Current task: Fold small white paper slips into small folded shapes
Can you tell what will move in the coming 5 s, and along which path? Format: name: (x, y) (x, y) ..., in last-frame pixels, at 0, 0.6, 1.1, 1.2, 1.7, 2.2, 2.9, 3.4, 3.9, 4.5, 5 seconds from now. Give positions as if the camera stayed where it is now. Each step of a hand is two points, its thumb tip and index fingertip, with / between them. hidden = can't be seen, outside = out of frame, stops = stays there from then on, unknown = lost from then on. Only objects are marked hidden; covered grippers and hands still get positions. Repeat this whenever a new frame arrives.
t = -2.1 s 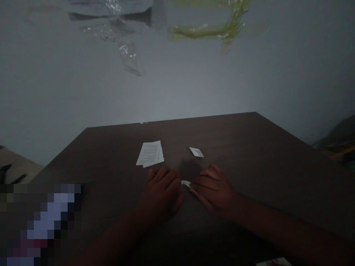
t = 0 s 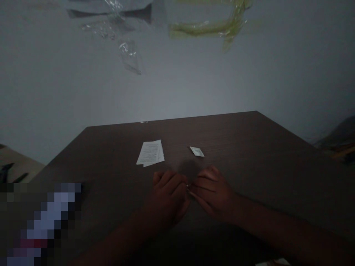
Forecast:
white printed paper slip: (187, 187) (186, 182) (191, 186) (191, 186) (184, 180) (184, 181) (187, 182) (186, 184) (189, 184) (187, 181) (186, 181)
left hand: (180, 190)/(188, 194) (172, 183)/(179, 183) (184, 192)/(187, 200) (183, 193)/(185, 201) (181, 194)/(181, 189) (176, 190)/(180, 177) (176, 190)/(185, 176) (175, 191)/(182, 177) (180, 195)/(187, 198) (179, 198)/(189, 198) (177, 200)/(189, 198)
right hand: (192, 189)/(187, 193) (195, 182)/(190, 185) (194, 189)/(193, 196) (197, 186)/(196, 193) (199, 177)/(197, 180) (197, 189)/(194, 189) (191, 186)/(183, 176) (193, 185)/(184, 177) (198, 183)/(194, 188) (194, 186)/(190, 189) (194, 185)/(190, 186)

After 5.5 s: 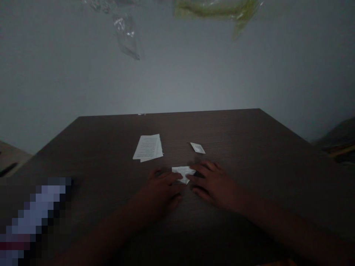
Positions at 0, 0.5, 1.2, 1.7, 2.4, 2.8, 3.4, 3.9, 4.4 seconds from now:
left hand: (176, 195)/(185, 190) (174, 195)/(184, 190) (170, 194)/(185, 185) (172, 197)/(185, 187) (170, 196)/(185, 186) (172, 193)/(185, 187) (168, 195)/(185, 187) (174, 203)/(191, 191) (175, 205)/(192, 191)
right hand: (193, 189)/(185, 179) (192, 189)/(184, 177) (192, 188)/(184, 178) (192, 189)/(184, 177) (192, 189)/(184, 177) (191, 189)/(183, 176) (196, 181)/(191, 177) (193, 180)/(187, 169) (198, 175)/(195, 166)

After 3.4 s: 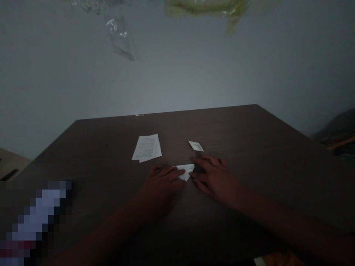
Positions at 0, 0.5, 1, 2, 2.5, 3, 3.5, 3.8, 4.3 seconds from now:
white printed paper slip: (185, 171) (187, 174) (189, 175) (190, 175) (189, 175) (189, 174) (185, 180) stops
left hand: (169, 194)/(185, 186) (175, 201)/(191, 189) (176, 204)/(192, 189) (181, 207)/(193, 189) (179, 206)/(193, 189) (175, 202)/(192, 188) (172, 191)/(183, 183) (168, 185)/(183, 182) (168, 178)/(184, 180)
right hand: (196, 179)/(190, 176) (192, 178)/(187, 168) (198, 173)/(195, 164) (196, 179)/(194, 172) (197, 172)/(198, 166) (199, 167)/(200, 164) (198, 185)/(187, 187) (195, 192)/(184, 187) (194, 196)/(183, 185)

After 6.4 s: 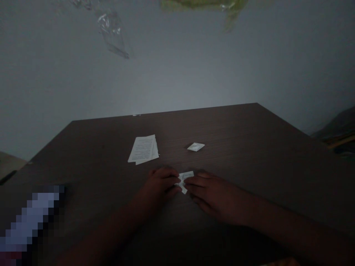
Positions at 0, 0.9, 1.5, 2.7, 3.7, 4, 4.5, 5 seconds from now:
left hand: (173, 187)/(181, 186) (173, 196)/(181, 199) (169, 203)/(178, 209) (170, 204)/(181, 203) (179, 192)/(185, 186) (180, 193)/(186, 188) (180, 193)/(185, 188) (180, 197)/(185, 187)
right hand: (192, 199)/(180, 193) (189, 186)/(188, 186) (189, 185)/(189, 187) (188, 184)/(188, 186) (188, 183)/(187, 180) (189, 188)/(186, 182) (192, 188)/(190, 182) (195, 184)/(193, 186)

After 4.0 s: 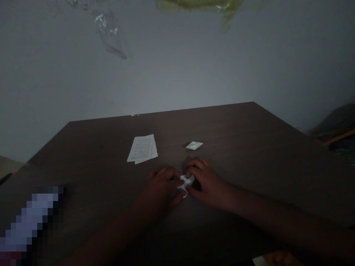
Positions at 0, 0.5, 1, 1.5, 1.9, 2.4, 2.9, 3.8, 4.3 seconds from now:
right hand: (188, 187)/(185, 181) (191, 187)/(189, 180) (194, 183)/(192, 184) (191, 191)/(191, 196) (192, 190)/(192, 196) (195, 180)/(195, 185) (190, 197)/(189, 202) (196, 202)/(192, 205) (197, 200)/(190, 206)

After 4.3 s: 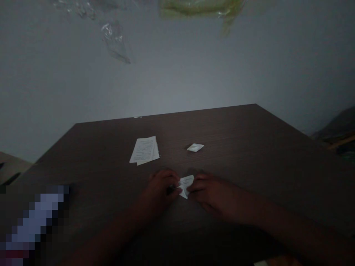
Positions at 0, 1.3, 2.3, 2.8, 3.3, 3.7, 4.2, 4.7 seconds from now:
left hand: (174, 189)/(179, 188) (175, 193)/(182, 190) (174, 195)/(181, 195) (176, 195)/(181, 197) (176, 194)/(182, 190) stops
right hand: (197, 202)/(190, 207) (194, 196)/(182, 191) (191, 198)/(186, 194) (191, 198)/(184, 194) (191, 199)/(179, 188) (192, 200)/(180, 190) (195, 197)/(180, 188) (195, 200)/(186, 199)

